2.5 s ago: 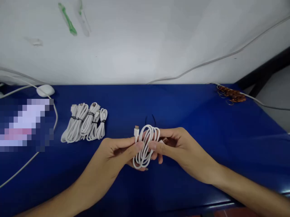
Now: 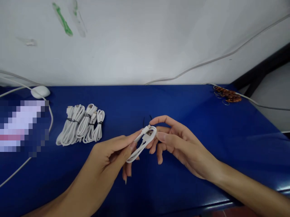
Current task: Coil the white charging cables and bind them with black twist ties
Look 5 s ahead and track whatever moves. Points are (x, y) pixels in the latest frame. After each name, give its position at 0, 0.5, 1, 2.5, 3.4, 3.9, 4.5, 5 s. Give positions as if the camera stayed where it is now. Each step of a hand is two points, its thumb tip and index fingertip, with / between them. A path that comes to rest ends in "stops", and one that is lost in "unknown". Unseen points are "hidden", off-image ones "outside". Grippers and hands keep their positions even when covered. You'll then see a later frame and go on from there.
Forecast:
coiled white charging cable: (142, 143) (136, 155) (135, 161) (128, 162) (137, 151) (136, 154) hidden hidden
left hand: (139, 142)/(150, 135) (137, 135)/(143, 175) (142, 143)/(136, 174) (138, 139)/(119, 174) (133, 145)/(129, 172) (145, 141)/(132, 167) (146, 140)/(147, 170) (149, 144)/(146, 165)
right hand: (153, 133)/(149, 126) (144, 148)/(141, 145) (141, 161)/(134, 157) (132, 152)/(137, 167) (137, 141)/(144, 166) (140, 139)/(147, 156) (141, 142)/(153, 156) (139, 143)/(150, 151)

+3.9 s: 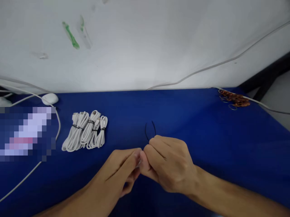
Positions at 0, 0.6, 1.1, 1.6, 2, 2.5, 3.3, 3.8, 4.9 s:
coiled white charging cable: (139, 163) hidden hidden hidden hidden (143, 166) (143, 166) hidden (141, 153)
left hand: (148, 150)/(134, 177) (148, 151)/(150, 181) (152, 154)/(149, 176) (155, 162)/(157, 194) (153, 159)/(153, 192) (147, 151)/(157, 183) (147, 151)/(156, 183) (148, 154)/(146, 183) (138, 149)/(136, 170)
right hand: (142, 149)/(150, 166) (143, 152)/(156, 166) (141, 152)/(153, 160) (142, 161)/(158, 168) (141, 157)/(159, 166) (142, 151)/(156, 161) (143, 151)/(157, 162) (141, 152)/(155, 161) (141, 142)/(151, 156)

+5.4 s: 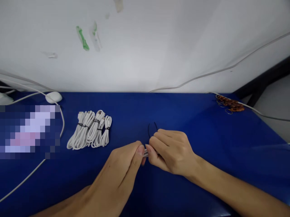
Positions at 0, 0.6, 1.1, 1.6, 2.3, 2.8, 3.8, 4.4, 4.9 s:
coiled white charging cable: (145, 153) (147, 158) (147, 161) (152, 157) (131, 126) (133, 126) (137, 131) hidden hidden
black twist tie: (152, 131) (152, 131) (152, 131) (152, 131) (150, 130) (148, 129) hidden (142, 138) (142, 138)
left hand: (143, 144)/(141, 170) (148, 147)/(138, 175) (149, 149)/(145, 176) (153, 158)/(147, 178) (132, 126)/(124, 146) (133, 127)/(125, 147) (136, 128)/(128, 150) (153, 167)/(155, 183) (147, 158)/(152, 176)
right hand: (148, 142)/(155, 156) (147, 147)/(156, 160) (147, 147)/(155, 160) (154, 151)/(158, 161) (151, 137)/(156, 140) (157, 135)/(155, 142) (153, 139)/(152, 146) (148, 161)/(150, 162) (151, 151)/(158, 165)

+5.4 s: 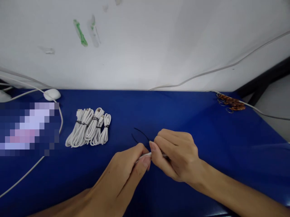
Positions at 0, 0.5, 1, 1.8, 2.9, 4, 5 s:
coiled white charging cable: (147, 155) (148, 155) hidden hidden (145, 140) (133, 126) (132, 126)
left hand: (148, 152)/(146, 177) (147, 149)/(145, 175) (147, 150)/(143, 177) (144, 153)/(144, 173) (138, 141)/(135, 163) (131, 127)/(126, 149) (131, 126)/(127, 149)
right hand: (153, 141)/(162, 165) (149, 141)/(160, 164) (149, 143)/(160, 164) (150, 143)/(160, 165) (161, 131)/(155, 138) (142, 141)/(145, 145) (146, 138)/(146, 142)

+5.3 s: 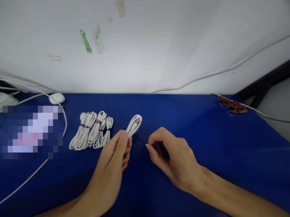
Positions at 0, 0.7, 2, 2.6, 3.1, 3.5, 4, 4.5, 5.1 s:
coiled white charging cable: (132, 128) (145, 139) (145, 142) (145, 141) (142, 143) (140, 147) (147, 150) stops
black twist tie: (142, 142) (138, 142) (144, 143) (143, 143) (141, 144) (140, 144) (147, 149) (147, 151) (145, 152)
left hand: (131, 129)/(129, 150) (139, 141)/(139, 161) (143, 144)/(139, 166) (143, 145)/(136, 167) (143, 145)/(136, 168) (143, 146)/(139, 167) (142, 147)/(132, 173) (140, 144)/(127, 174) (140, 143)/(132, 174)
right hand: (150, 142)/(149, 146) (148, 147)/(147, 151) (147, 148)/(144, 151) (148, 146)/(145, 149) (148, 142)/(144, 145) (146, 145)/(143, 146) (142, 158)/(142, 150) (140, 168)/(147, 151) (139, 174)/(146, 153)

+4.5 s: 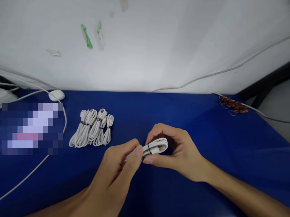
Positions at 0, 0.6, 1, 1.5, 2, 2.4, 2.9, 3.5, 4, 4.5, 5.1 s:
coiled white charging cable: (150, 149) (150, 148) (150, 147) (150, 141) (146, 144) (142, 141) (142, 143) (142, 144) (142, 145) (145, 136) (145, 129)
black twist tie: (149, 149) (146, 149) (146, 149) (144, 143) (146, 147) (148, 150) (153, 151) (147, 151) (146, 146) (145, 141) (144, 132)
left hand: (142, 142)/(129, 172) (143, 141)/(133, 171) (141, 142)/(134, 170) (140, 138)/(145, 156) (150, 147)/(152, 148) (146, 141)/(145, 156) (146, 142)/(148, 154) (146, 141)/(147, 155) (147, 143)/(151, 141) (143, 143)/(142, 127) (145, 150)/(147, 152)
right hand: (142, 166)/(149, 148) (142, 171)/(148, 151) (144, 169)/(150, 152) (145, 164)/(156, 152) (141, 161)/(154, 155) (145, 152)/(149, 153) (148, 140)/(151, 153) (146, 161)/(149, 155) (145, 163)/(153, 155) (145, 151)/(154, 147) (146, 137)/(150, 142)

